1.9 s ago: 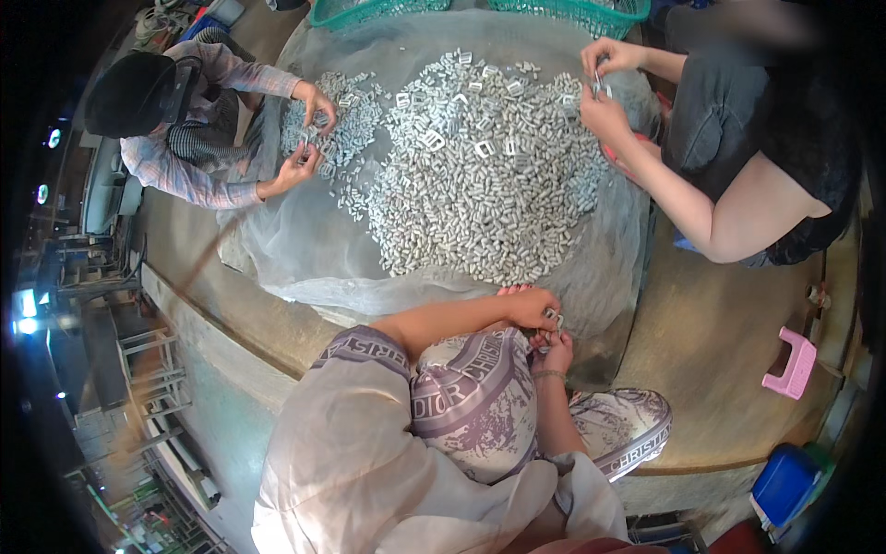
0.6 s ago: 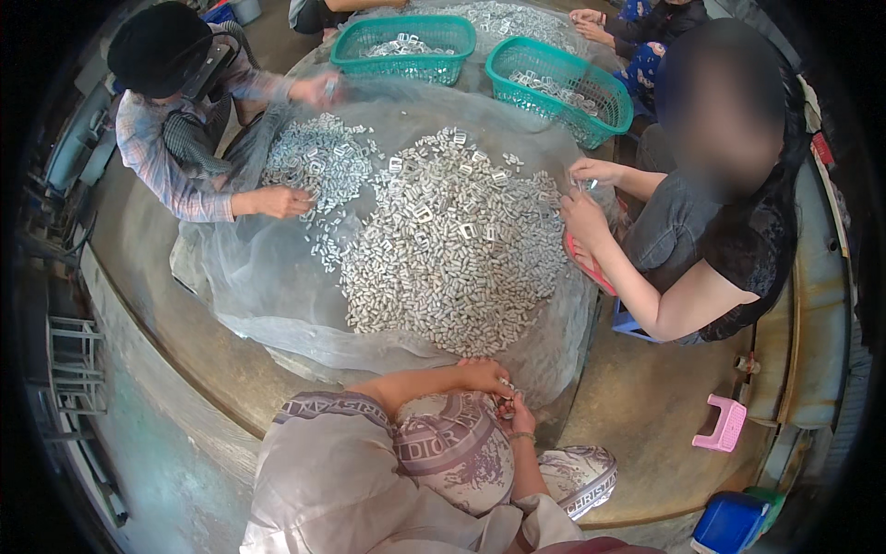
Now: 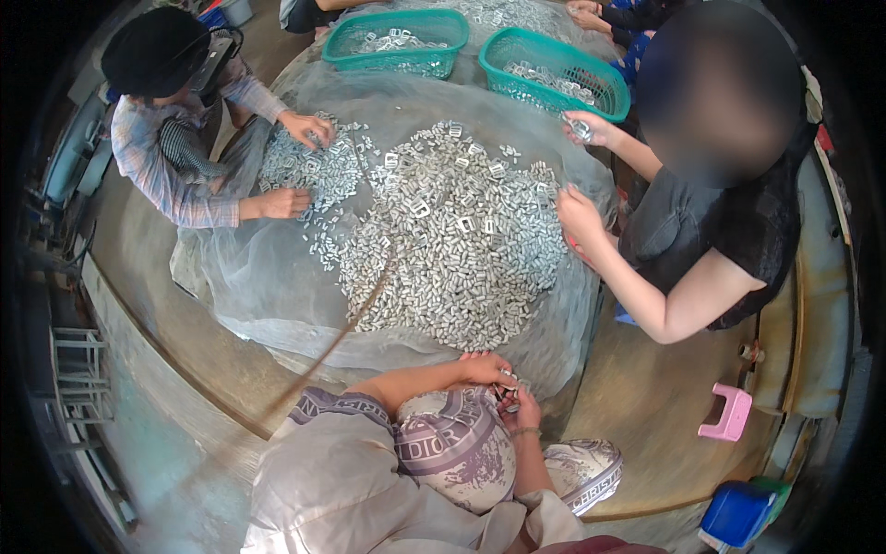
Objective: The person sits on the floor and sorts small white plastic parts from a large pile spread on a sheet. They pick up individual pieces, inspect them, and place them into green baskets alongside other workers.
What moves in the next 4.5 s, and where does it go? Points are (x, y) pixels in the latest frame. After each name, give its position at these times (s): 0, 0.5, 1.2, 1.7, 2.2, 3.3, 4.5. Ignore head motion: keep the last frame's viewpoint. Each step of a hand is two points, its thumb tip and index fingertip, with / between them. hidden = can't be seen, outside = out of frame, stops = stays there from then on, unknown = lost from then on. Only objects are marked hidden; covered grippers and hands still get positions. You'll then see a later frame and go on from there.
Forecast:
bunch of white buckles: (508, 391) (516, 380) (507, 384) (508, 369) (504, 373) (487, 323) (529, 152)
left hand: (515, 381)/(505, 383) (508, 362)/(509, 372) (501, 368)/(506, 364) (516, 381)/(514, 369) (512, 369)/(512, 362) (499, 327)/(499, 300) (498, 129)/(520, 138)
right hand: (525, 384)/(516, 387) (537, 373)/(520, 368) (523, 375)/(517, 368) (533, 359)/(523, 350) (534, 362)/(526, 356) (523, 362)/(527, 364) (522, 360)/(526, 352)

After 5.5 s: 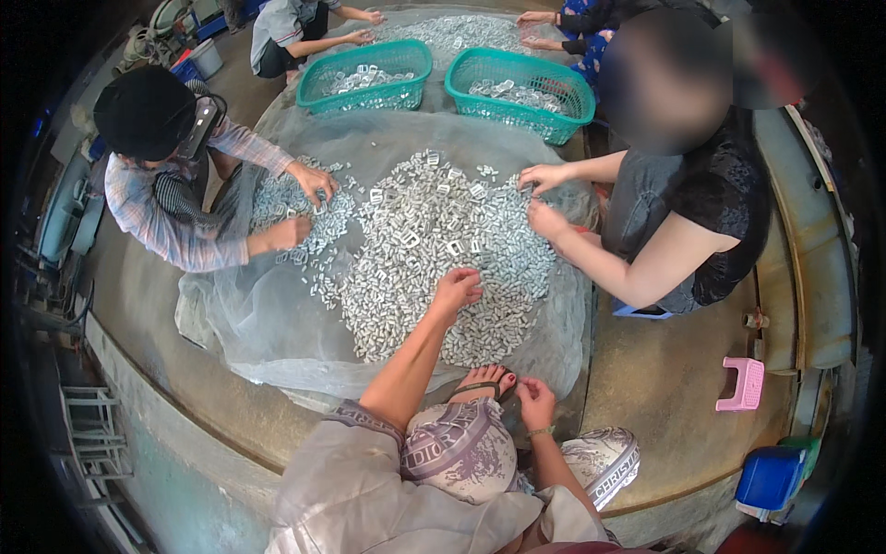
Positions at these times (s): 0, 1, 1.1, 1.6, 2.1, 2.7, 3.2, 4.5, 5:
left hand: (478, 277)/(476, 273) (459, 254)/(441, 219) (461, 271)/(449, 235) (502, 317)/(506, 296) (457, 293)/(463, 281) (414, 283)/(397, 257) (467, 332)/(459, 308) stops
right hand: (521, 386)/(522, 381) (528, 386)/(529, 382) (524, 383)/(525, 380) (527, 387)/(526, 384) (541, 392)/(540, 388) (528, 389)/(527, 387) stops

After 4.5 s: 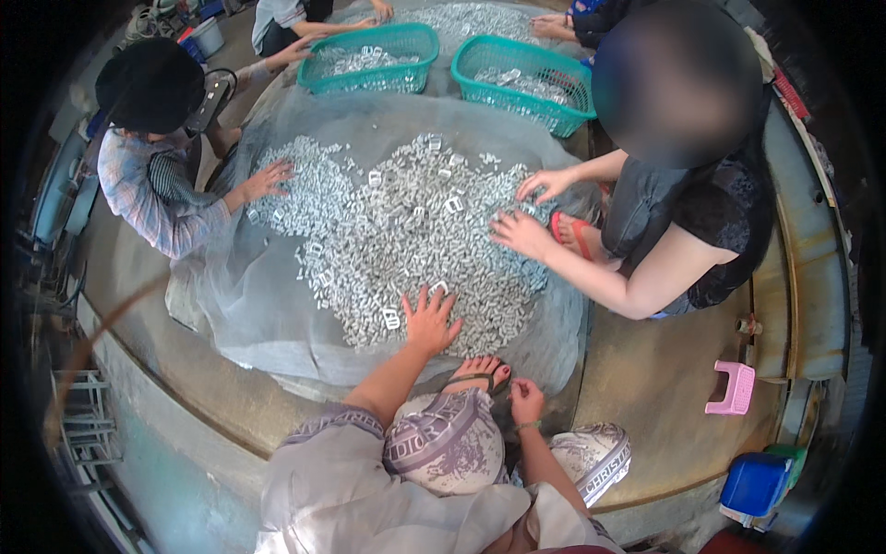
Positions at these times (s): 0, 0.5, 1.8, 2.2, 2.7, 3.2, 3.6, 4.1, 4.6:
left hand: (460, 322)/(452, 297) (460, 319)/(452, 294) (456, 318)/(445, 292) (417, 293)/(399, 282) (458, 311)/(461, 293) (464, 316)/(468, 300) (480, 332)/(486, 309) (498, 371)/(506, 350) (388, 339)/(376, 328)
right hand: (515, 382)/(515, 380) (514, 383)/(515, 381) (512, 383)/(512, 382) (512, 379)/(513, 378) (505, 373)/(504, 372) (501, 365)/(501, 360) (498, 349)/(500, 343) (524, 340)/(504, 336) (512, 353)/(503, 350)

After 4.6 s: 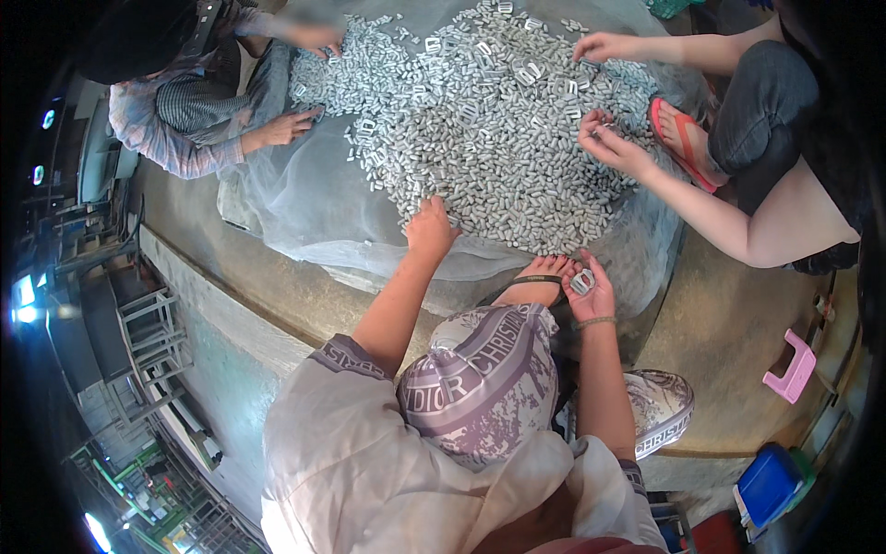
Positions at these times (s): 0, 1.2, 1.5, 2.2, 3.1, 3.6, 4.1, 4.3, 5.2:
bunch of white buckles: (583, 281) (581, 290) (579, 291) (578, 290) (579, 289) (580, 242) (606, 269) (616, 281) (608, 281)
left hand: (452, 226)/(438, 214) (500, 184)/(489, 153) (509, 172)/(483, 148) (503, 160)/(491, 148) (490, 145)/(485, 129) (581, 234)/(592, 214) (564, 239)/(575, 224) (538, 226)/(544, 210) (480, 153)/(480, 130)
right hand: (593, 259)/(583, 253) (587, 264)/(580, 259) (587, 265)/(579, 260) (587, 265)/(580, 260) (589, 264)/(581, 258) (617, 232)/(590, 217) (629, 258)/(613, 246) (636, 267)/(620, 260) (630, 268)/(611, 257)

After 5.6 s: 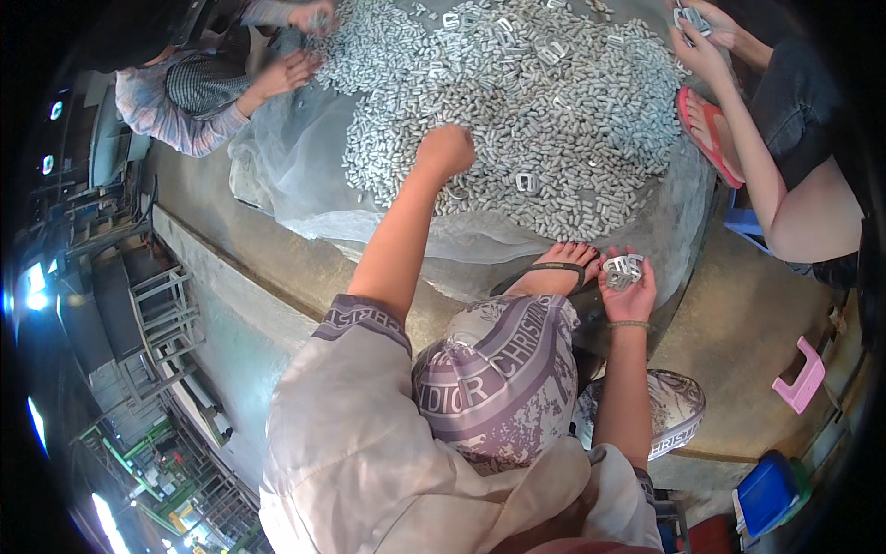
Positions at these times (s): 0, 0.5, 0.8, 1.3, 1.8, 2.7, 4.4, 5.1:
bunch of white buckles: (622, 270) (610, 268) (607, 265) (566, 222) hidden hidden hidden hidden
left hand: (470, 155)/(470, 149) (516, 181)/(493, 166) (535, 198)/(534, 172) (567, 193)/(577, 201) outside (541, 183)/(538, 149) (541, 151)/(533, 137) (499, 183)/(496, 156)
right hand: (645, 259)/(627, 247) (634, 256)/(616, 246) (635, 254)/(611, 240) (593, 208)/(591, 197) (632, 262)/(641, 254) (636, 267)/(637, 256) (603, 200)/(608, 201) (571, 191)/(585, 176)

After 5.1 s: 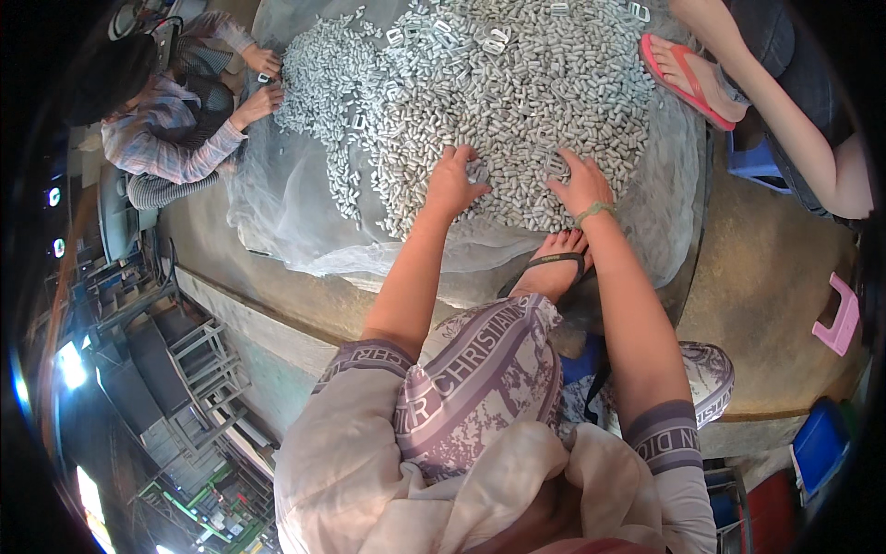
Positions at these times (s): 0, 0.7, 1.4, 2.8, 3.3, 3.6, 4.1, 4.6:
bunch of white buckles: hidden (600, 190) (587, 196) (629, 234) (649, 244) (623, 227) stops
left hand: (482, 184)/(472, 158) (547, 162)/(543, 139) (552, 171)/(549, 160) (605, 117)/(599, 85) (540, 138)/(529, 119) (520, 64)/(502, 39) (585, 128)/(581, 100) (550, 124)/(541, 100)
right hand: (555, 175)/(567, 156) (584, 193)/(586, 175) (596, 163)/(587, 169) (648, 226)/(633, 200) (665, 238)/(655, 214) (636, 221)/(627, 193) (631, 225)/(625, 198) (646, 210)/(620, 206)

